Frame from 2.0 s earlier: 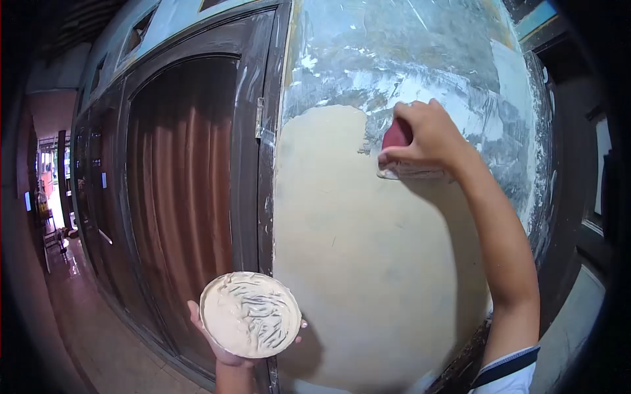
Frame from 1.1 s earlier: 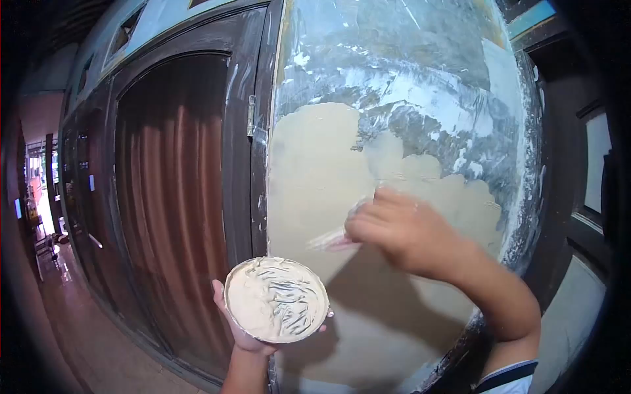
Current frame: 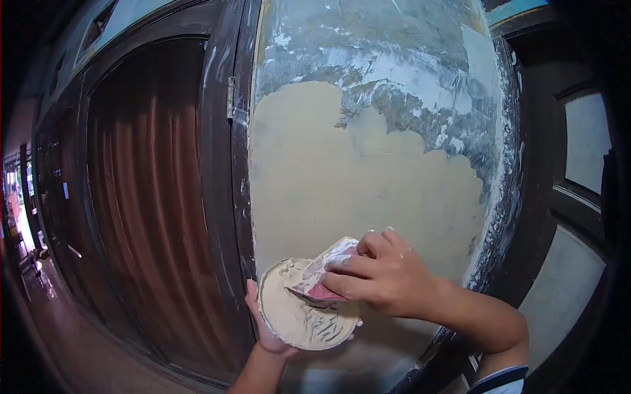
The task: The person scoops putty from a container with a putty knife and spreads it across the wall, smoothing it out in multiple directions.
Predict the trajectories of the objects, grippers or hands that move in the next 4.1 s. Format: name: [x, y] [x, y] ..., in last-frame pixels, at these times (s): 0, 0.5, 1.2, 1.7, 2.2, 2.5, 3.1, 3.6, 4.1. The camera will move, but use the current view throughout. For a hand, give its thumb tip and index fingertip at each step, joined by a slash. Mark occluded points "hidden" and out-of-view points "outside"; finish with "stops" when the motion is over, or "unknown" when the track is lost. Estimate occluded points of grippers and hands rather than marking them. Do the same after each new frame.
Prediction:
round container of beige putty: [304, 307] [291, 302] [270, 293] [268, 295] [264, 293] [259, 295] stops
red-handled putty knife: [321, 273] [383, 128] [363, 102] [379, 85] [358, 104] [366, 97] [378, 68] [371, 98] [368, 124]
left hand: [241, 279]/[303, 259] [224, 282]/[289, 259] [204, 286]/[263, 255] [203, 290]/[259, 257] [199, 290]/[257, 255] [199, 295]/[253, 259] [197, 298]/[244, 258] [197, 298]/[248, 260] [196, 296]/[253, 261]
right hand: [346, 293]/[333, 280] [393, 119]/[399, 103] [350, 103]/[371, 77] [364, 79]/[388, 62] [346, 105]/[368, 79] [353, 95]/[378, 71] [363, 57]/[392, 46] [357, 96]/[382, 75] [358, 122]/[378, 92]

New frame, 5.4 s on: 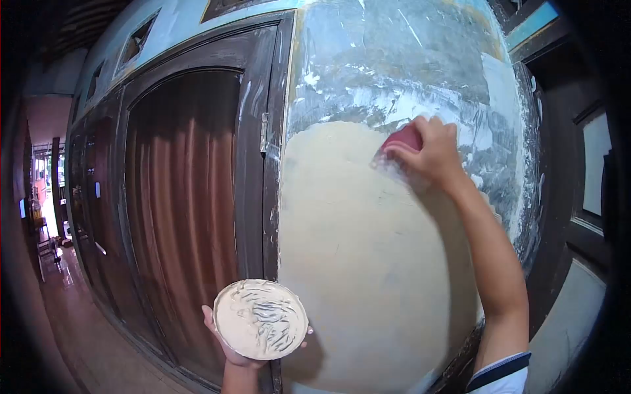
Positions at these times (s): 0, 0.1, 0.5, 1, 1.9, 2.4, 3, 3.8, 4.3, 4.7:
round container of beige putty: [260, 319] [260, 320] [307, 340] outside outside outside outside outside [318, 389] [301, 377]
red-handled putty knife: [399, 153] [428, 129] [365, 286] [417, 347] outside outside outside [430, 353] [454, 160] [437, 139]
left hand: [200, 305]/[260, 283] [201, 305]/[260, 284] [252, 316]/[308, 304] [304, 382]/[361, 370] outside/[382, 393] outside outside outside/[375, 388] [268, 383]/[313, 367] [251, 377]/[288, 360]
right hand: [390, 151]/[413, 131] [416, 115]/[442, 108] [352, 264]/[364, 261] [416, 340]/[425, 335] outside outside outside [451, 364]/[446, 358] [444, 153]/[462, 133] [425, 138]/[443, 119]

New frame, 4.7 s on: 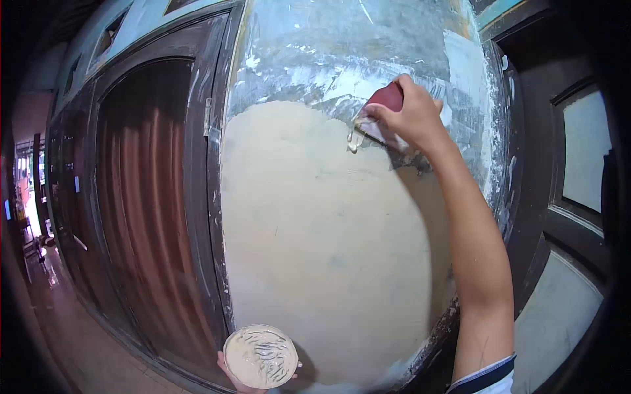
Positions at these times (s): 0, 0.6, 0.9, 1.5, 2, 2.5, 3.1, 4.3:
round container of beige putty: [261, 357] [255, 338] [257, 333] [257, 335] [257, 335] [254, 336] [255, 334] [269, 335]
red-handled putty knife: [383, 115] [383, 103] [381, 102] [374, 104] [370, 103] [358, 132] [353, 124] [368, 112]
left hand: [214, 357]/[248, 340] [208, 339]/[252, 315] [202, 329]/[250, 304] [200, 329]/[246, 303] [202, 329]/[250, 306] [202, 330]/[246, 308] [204, 328]/[249, 307] [216, 328]/[262, 307]
right hand: [367, 114]/[390, 95] [367, 103]/[389, 86] [367, 102]/[391, 84] [363, 100]/[387, 82] [357, 96]/[382, 80] [347, 133]/[369, 109] [341, 123]/[365, 101] [354, 106]/[381, 92]

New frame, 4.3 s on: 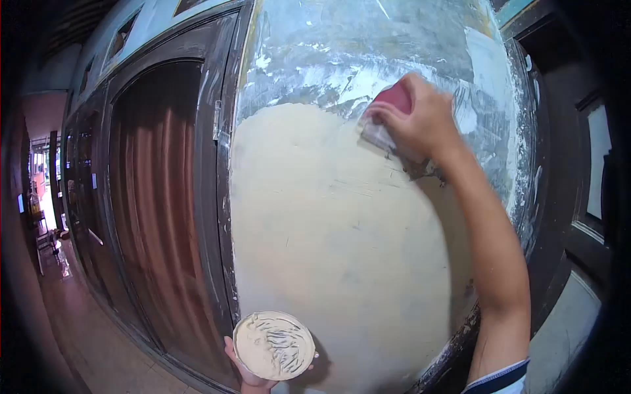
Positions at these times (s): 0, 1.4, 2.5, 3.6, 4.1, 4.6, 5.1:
round container of beige putty: [274, 346] [273, 348] [251, 346] [287, 342] [295, 339] [293, 337] [290, 342]
red-handled putty knife: [386, 116] [420, 114] [424, 111] [342, 331] [339, 350] [335, 351] [439, 234]
left hand: [221, 336]/[269, 317] [223, 339]/[265, 320] [205, 336]/[252, 318] [234, 313]/[298, 308] [249, 310]/[305, 308] [246, 313]/[302, 308] [223, 318]/[275, 299]
right hand: [371, 109]/[401, 94] [407, 98]/[439, 90] [407, 101]/[438, 90] [374, 358]/[339, 353] [369, 375]/[335, 368] [375, 371]/[333, 361] [459, 225]/[451, 198]

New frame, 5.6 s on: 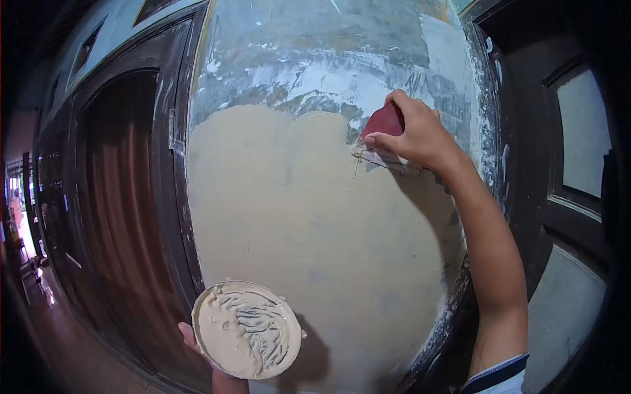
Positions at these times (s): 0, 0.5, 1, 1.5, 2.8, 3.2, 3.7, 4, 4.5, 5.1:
round container of beige putty: [246, 329] [236, 321] [240, 313] [227, 324] [219, 322] stops
red-handled putty knife: [383, 136] [383, 127] [378, 122] [377, 123] [368, 113] [381, 100] [369, 117] [378, 99] [364, 137] [387, 96]
left hand: [171, 322]/[216, 284] [170, 322]/[233, 276] [176, 318]/[242, 272] [165, 330]/[226, 276] [160, 336]/[212, 280] [162, 332]/[219, 278] [166, 332]/[224, 279] [162, 336]/[221, 281] [160, 333]/[214, 281] [158, 326]/[220, 279]
right hand: [370, 134]/[392, 106] [369, 131]/[392, 99] [363, 123]/[389, 97] [362, 129]/[384, 98] [350, 116]/[384, 93] [362, 92]/[398, 79] [351, 115]/[379, 91] [358, 94]/[392, 75] [349, 136]/[377, 106] [367, 91]/[404, 75]

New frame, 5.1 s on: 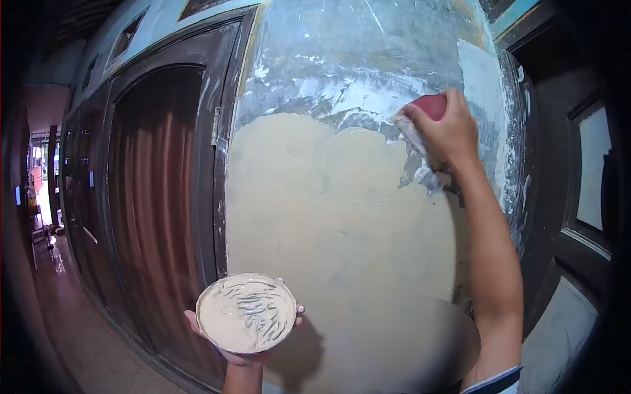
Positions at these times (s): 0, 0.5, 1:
red-handled putty knife: [423, 120] [412, 174] [440, 139]
right hand: [405, 113]/[440, 101] [400, 176]/[423, 144] [419, 138]/[447, 125]

